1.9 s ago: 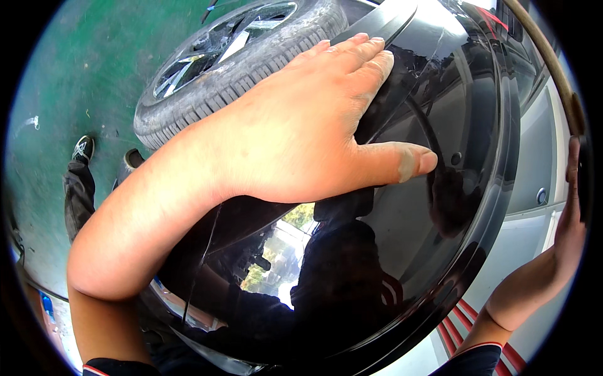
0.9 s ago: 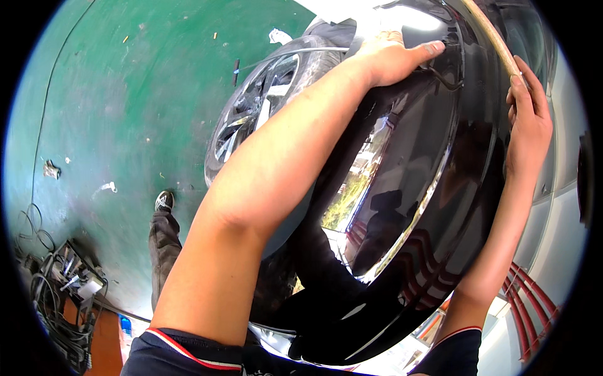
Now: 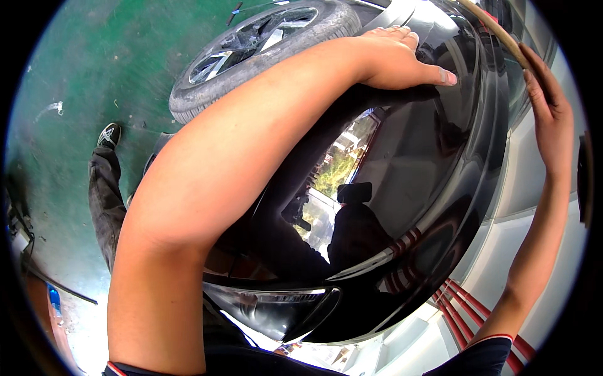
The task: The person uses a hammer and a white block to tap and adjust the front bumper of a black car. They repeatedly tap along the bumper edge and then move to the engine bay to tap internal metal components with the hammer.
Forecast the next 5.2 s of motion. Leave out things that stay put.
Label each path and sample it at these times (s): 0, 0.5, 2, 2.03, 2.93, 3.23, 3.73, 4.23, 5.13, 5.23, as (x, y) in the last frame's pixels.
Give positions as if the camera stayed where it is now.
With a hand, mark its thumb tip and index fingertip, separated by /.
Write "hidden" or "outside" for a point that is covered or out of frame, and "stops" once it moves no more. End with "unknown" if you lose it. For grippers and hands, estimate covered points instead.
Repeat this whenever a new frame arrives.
wooden-handled hammer with red and white head: (497, 32) (504, 21) (486, 28) (502, 28) (494, 31) (516, 26) (500, 27) (482, 26) (485, 20) (497, 13)
right hand: (524, 74)/(520, 49) (521, 67)/(514, 41) (520, 64)/(513, 39) (522, 63)/(516, 38) (527, 74)/(521, 47) (537, 65)/(533, 37) (527, 65)/(523, 37) (530, 70)/(522, 45) (525, 60)/(517, 38) (528, 59)/(521, 37)

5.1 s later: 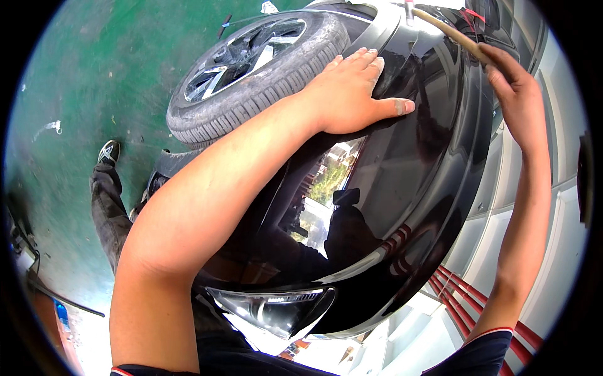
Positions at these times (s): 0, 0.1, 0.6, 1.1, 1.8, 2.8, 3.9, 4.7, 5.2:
wooden-handled hammer with red and white head: (454, 35) (467, 26) (457, 36) (457, 31) (500, 84) (486, 77) (478, 45) (454, 29) (442, 36)
left hand: (408, 111)/(374, 55) (407, 113)/(374, 56) (399, 119)/(373, 59) (396, 121)/(372, 62) (450, 32)/(424, 37) (397, 166)/(382, 78) (128, 202)/(122, 193) (161, 227)/(176, 223) (160, 228)/(177, 223)
right hand: (493, 69)/(487, 48) (496, 68)/(491, 47) (496, 73)/(489, 50) (497, 66)/(489, 44) (502, 134)/(506, 126) (495, 119)/(501, 112) (495, 87)/(503, 70) (496, 98)/(488, 60) (490, 100)/(486, 60)

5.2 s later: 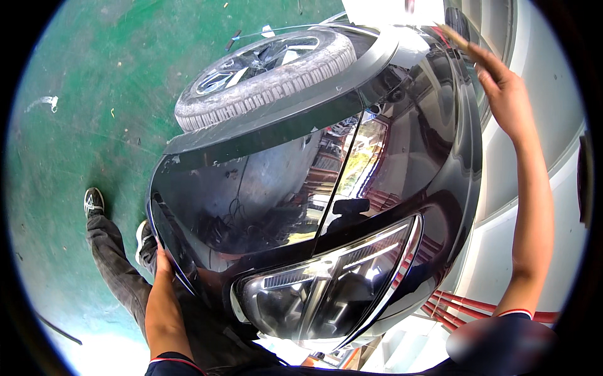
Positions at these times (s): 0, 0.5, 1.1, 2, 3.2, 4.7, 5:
wooden-handled hammer with red and white head: (449, 33) (448, 54) (453, 28) (445, 20) (442, 25) (446, 42) (455, 36)
right hand: (482, 67)/(475, 46) (484, 79)/(475, 60) (485, 69)/(477, 49) (474, 59)/(468, 39) (469, 58)/(462, 38) (477, 57)/(470, 41) (477, 61)/(470, 43)

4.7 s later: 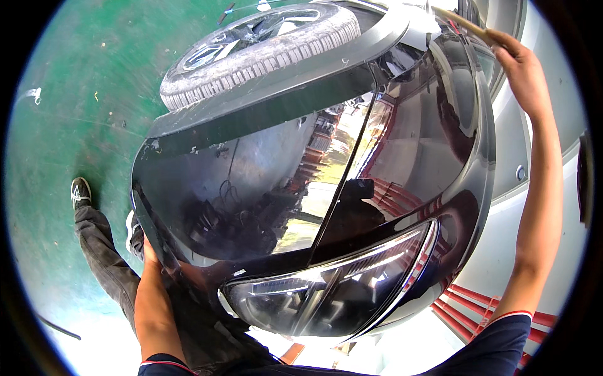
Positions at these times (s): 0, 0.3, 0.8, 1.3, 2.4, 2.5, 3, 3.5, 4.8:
wooden-handled hammer with red and white head: (465, 24) (477, 20) (462, 17) (456, 22) (454, 23) (461, 16) (458, 3) (456, 16) (489, 51)
left hand: (144, 228)/(156, 223) (143, 230)/(156, 225) (145, 228)/(156, 222) (149, 229)/(155, 223) (145, 228)/(159, 222) (145, 228)/(157, 223) (145, 228)/(160, 223) (146, 230)/(156, 223) (136, 226)/(134, 227)
right hand: (499, 46)/(491, 28) (500, 50)/(493, 30) (489, 47)/(482, 29) (490, 45)/(484, 25) (486, 39)/(480, 22) (486, 44)/(479, 26) (484, 37)/(478, 19) (483, 42)/(477, 26) (510, 99)/(511, 82)

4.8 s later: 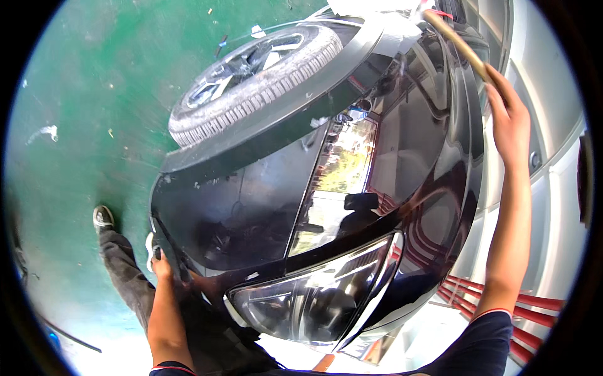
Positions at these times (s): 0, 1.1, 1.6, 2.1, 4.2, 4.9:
wooden-handled hammer with red and white head: (462, 46) (474, 117) (479, 126) (461, 34) hidden (474, 49)
left hand: (157, 248)/(156, 249) (418, 29)/(395, 30) (429, 65)/(386, 40) (436, 49)/(394, 37) (395, 133)/(374, 61) (441, 68)/(394, 37)
right hand: (491, 93)/(491, 73) (474, 156)/(475, 150) (478, 166)/(475, 160) (486, 65)/(482, 51) unknown

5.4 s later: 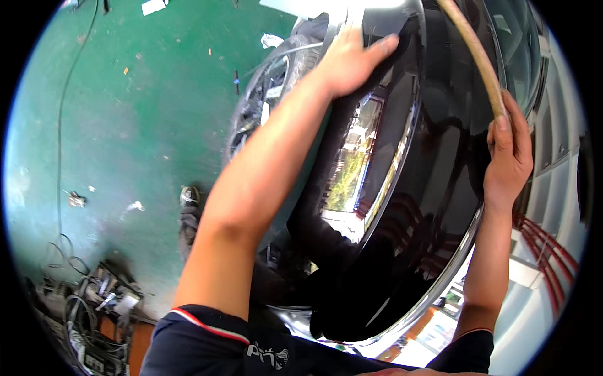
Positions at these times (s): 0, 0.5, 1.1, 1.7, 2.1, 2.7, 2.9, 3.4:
wooden-handled hammer with red and white head: (478, 54) (461, 71) (468, 65) (471, 75) (445, 85) (466, 68) (462, 72) (468, 65)
left hand: (394, 49)/(360, 32) (362, 195)/(334, 120) (424, 55)/(381, 16) (400, 173)/(358, 97) (370, 229)/(332, 152) (368, 231)/(331, 162) (366, 229)/(329, 164) (355, 233)/(334, 185)
right hand: (499, 123)/(502, 98) (484, 133)/(488, 110) (489, 130)/(493, 108) (486, 106)/(487, 84) (480, 126)/(478, 96) (494, 113)/(491, 79) (493, 114)/(491, 81) (507, 128)/(506, 89)

